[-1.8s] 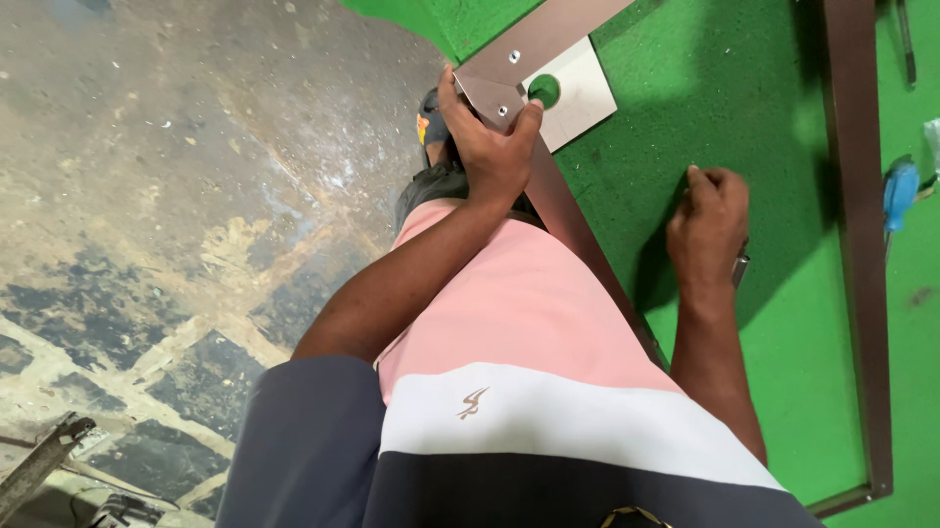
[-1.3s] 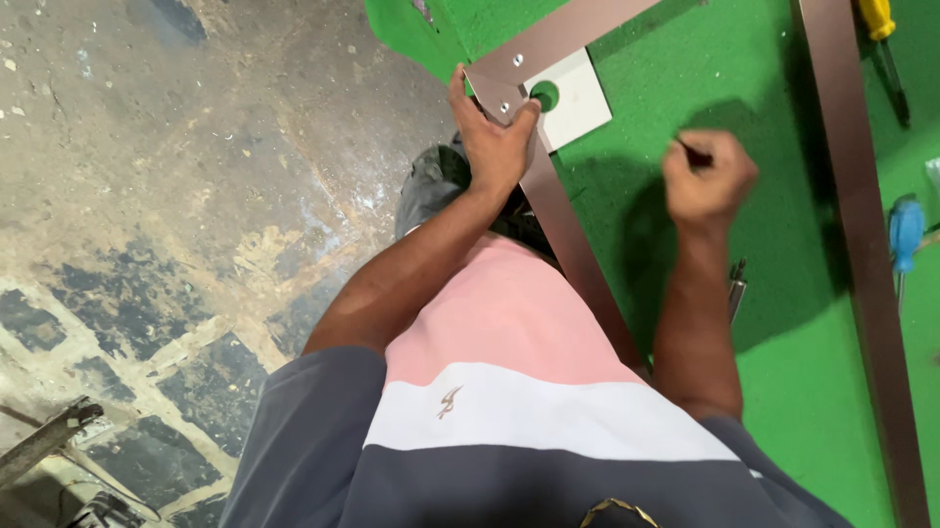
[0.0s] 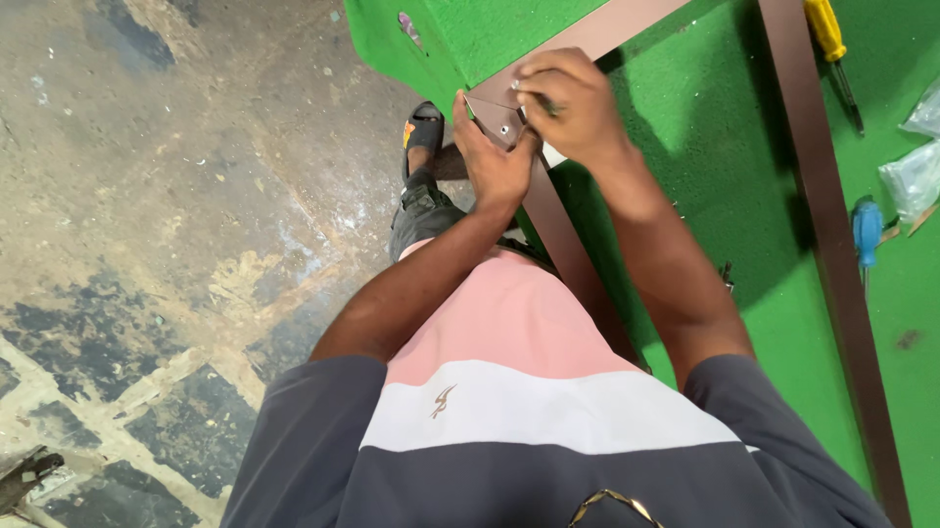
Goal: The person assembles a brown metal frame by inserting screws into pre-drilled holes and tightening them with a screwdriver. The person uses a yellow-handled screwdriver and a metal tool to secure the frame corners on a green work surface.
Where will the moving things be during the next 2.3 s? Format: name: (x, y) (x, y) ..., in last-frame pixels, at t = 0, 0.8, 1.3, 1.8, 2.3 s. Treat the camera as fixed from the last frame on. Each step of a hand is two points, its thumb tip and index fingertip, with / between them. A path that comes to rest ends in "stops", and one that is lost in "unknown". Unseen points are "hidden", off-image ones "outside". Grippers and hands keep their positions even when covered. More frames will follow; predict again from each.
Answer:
silver cylindrical metal driver tool: (727, 279) (697, 394) (709, 387) (714, 196) (688, 144)
left hand: (534, 127)/(454, 94) (521, 109)/(452, 92) stops
right hand: (531, 101)/(537, 91) (693, 349)/(759, 321) (710, 363)/(735, 343) (710, 201)/(746, 193) (684, 178)/(715, 157)

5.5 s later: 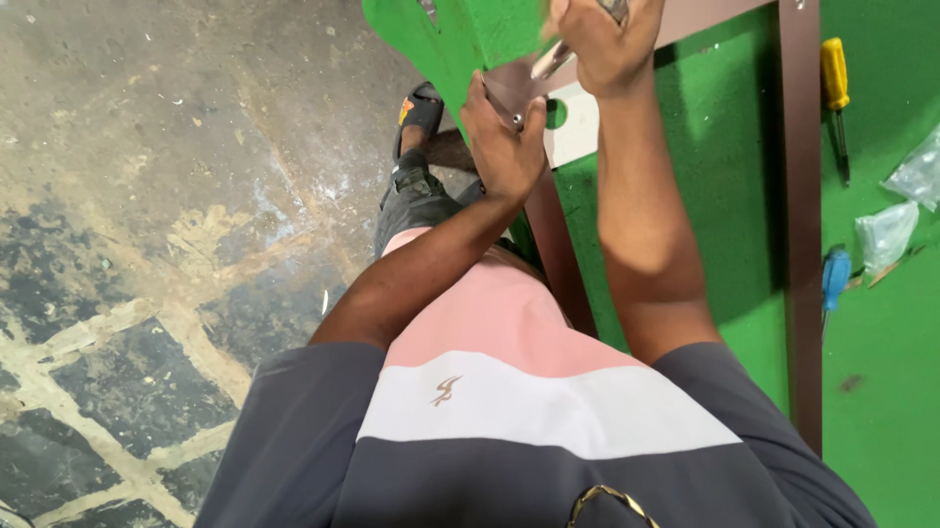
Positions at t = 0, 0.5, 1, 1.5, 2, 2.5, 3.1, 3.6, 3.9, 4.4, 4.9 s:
silver cylindrical metal driver tool: (570, 44) (581, 35) (577, 37) (578, 35) (575, 40) (579, 31) (596, 46) (580, 28) (570, 51) (578, 39) (561, 41)
right hand: outside outside/(613, 12) outside outside (596, 7)/(576, 6) outside outside/(614, 8) (563, 15)/(585, 9) (600, 5)/(588, 4) outside (565, 1)/outside

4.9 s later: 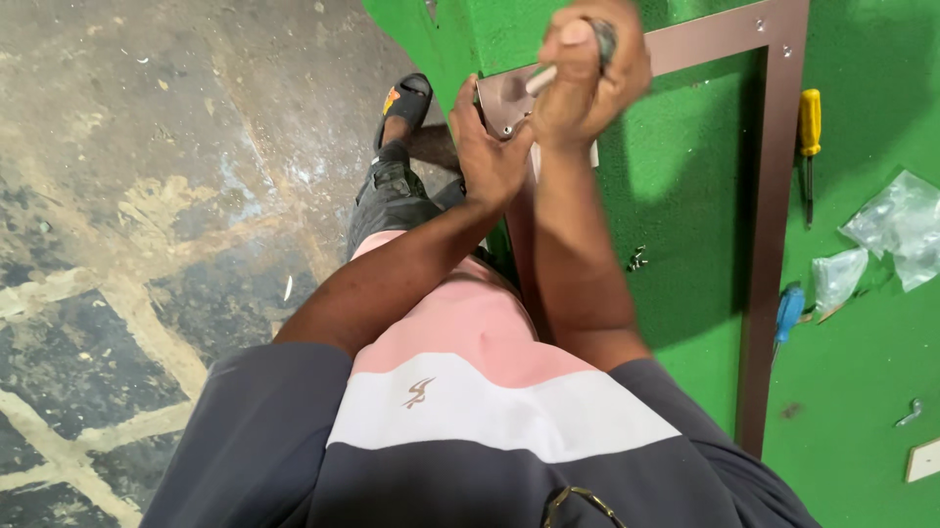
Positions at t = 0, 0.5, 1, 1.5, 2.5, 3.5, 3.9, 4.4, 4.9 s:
silver cylindrical metal driver tool: (561, 66) (567, 66) (569, 76) (568, 61) (571, 64) (578, 73) (651, 130) (650, 190) (650, 190)
yellow-handled screwdriver: (809, 150) (809, 150) (809, 150) (809, 150) (809, 150) (809, 150) (809, 150) (808, 127) (892, 137)
left hand: (532, 122)/(469, 79) (531, 119)/(470, 74) (530, 121)/(469, 75) (533, 118)/(470, 75) (528, 121)/(469, 76) (528, 120)/(468, 76) (529, 114)/(467, 75) (508, 93)/(478, 80) (486, 81)/(481, 94)
right hand: (570, 27)/(561, 23) (579, 12)/(580, 7) (587, 39)/(573, 27) (568, 26)/(567, 15) (583, 10)/(581, 8) (590, 16)/(579, 26) (628, 119)/(644, 132) (820, 96)/(853, 73) (907, 119)/(893, 103)

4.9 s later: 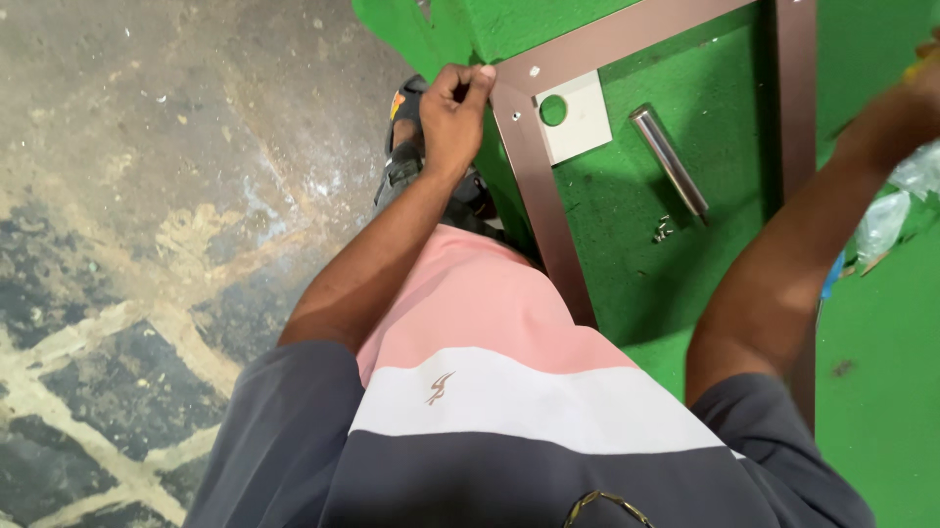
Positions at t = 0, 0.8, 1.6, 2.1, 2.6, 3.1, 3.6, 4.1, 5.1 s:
silver cylindrical metal driver tool: (670, 161) (670, 161) (670, 161) (670, 161) (670, 161) (670, 161) (670, 161) (670, 161) (691, 120)
yellow-handled screwdriver: (916, 70) (521, 89) (640, 61) (690, 49) (704, 92) stops
small silver screw: hidden hidden hidden hidden hidden (643, 229) (539, 134) (508, 117) (510, 117)
left hand: (486, 72)/(483, 86) (483, 70)/(479, 89) (476, 70)/(469, 85) (486, 83)/(474, 82) (537, 142)/(465, 74) (468, 85)/(472, 76) (475, 82)/(471, 80) (474, 82)/(471, 81) (507, 118)/(473, 71)
right hand: (931, 50)/(914, 35) (551, 128)/(546, 141) (509, 15)/(495, 36) (667, 31)/(668, 29) (647, 239)/(644, 218) (648, 232)/(653, 225) (539, 145)/(545, 130) (504, 123)/(509, 107) (668, 122)/(811, 101)

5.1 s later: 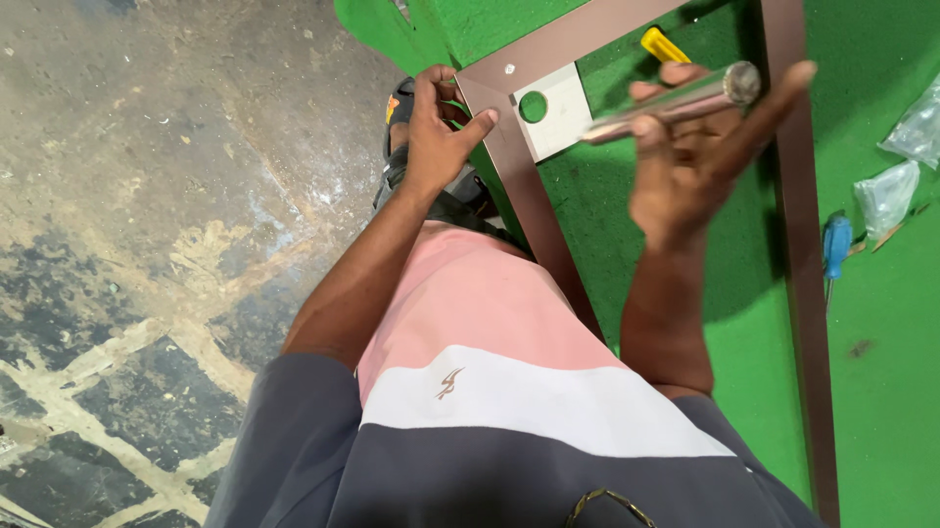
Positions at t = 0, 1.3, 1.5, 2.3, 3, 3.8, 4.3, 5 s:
silver cylindrical metal driver tool: (671, 106) (511, 103) (509, 99) (512, 117) (527, 116) (518, 126) (525, 101) (523, 107)
left hand: (492, 115)/(454, 71) (482, 101)/(457, 75) (481, 101)/(456, 76) (460, 67)/(456, 81) stops
right hand: (648, 109)/(794, 78) (502, 121)/(522, 98) (497, 113)/(514, 80) (505, 114)/(486, 72) (509, 102)/(514, 57) (510, 129)/(499, 65) (479, 71)/(494, 66) (477, 91)/(509, 71)

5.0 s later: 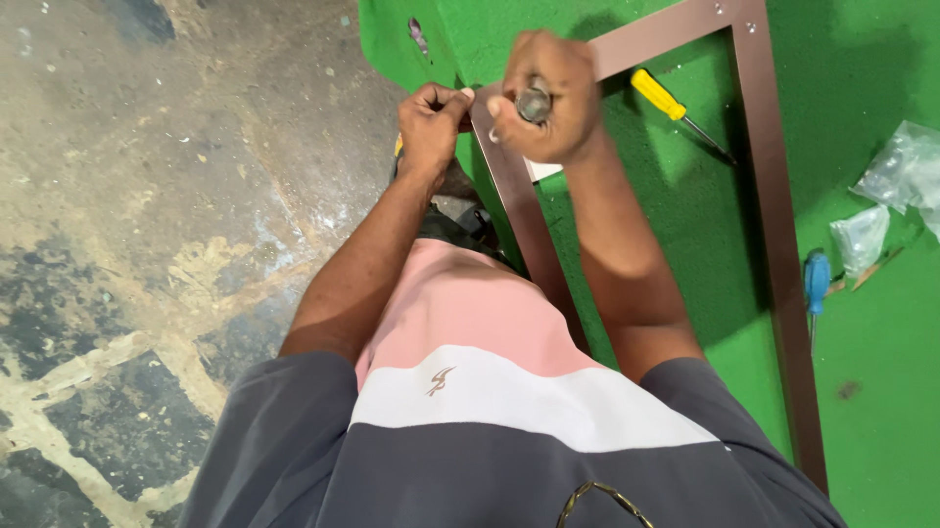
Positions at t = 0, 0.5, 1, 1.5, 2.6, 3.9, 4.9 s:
silver cylindrical metal driver tool: (521, 113) (515, 120) (524, 115) (521, 107) (527, 124) (521, 128) (604, 108)
left hand: (465, 88)/(463, 100) (462, 96)/(462, 105) (466, 95)/(463, 105) (472, 88)/(463, 100) (473, 85)/(459, 99) (469, 88)/(458, 103) (498, 124)/(461, 98)
right hand: (482, 97)/(511, 83) (496, 110)/(488, 91) (495, 97)/(503, 103) (489, 88)/(496, 95) (512, 87)/(514, 100) (475, 134)/(496, 139) (651, 72)/(635, 93)

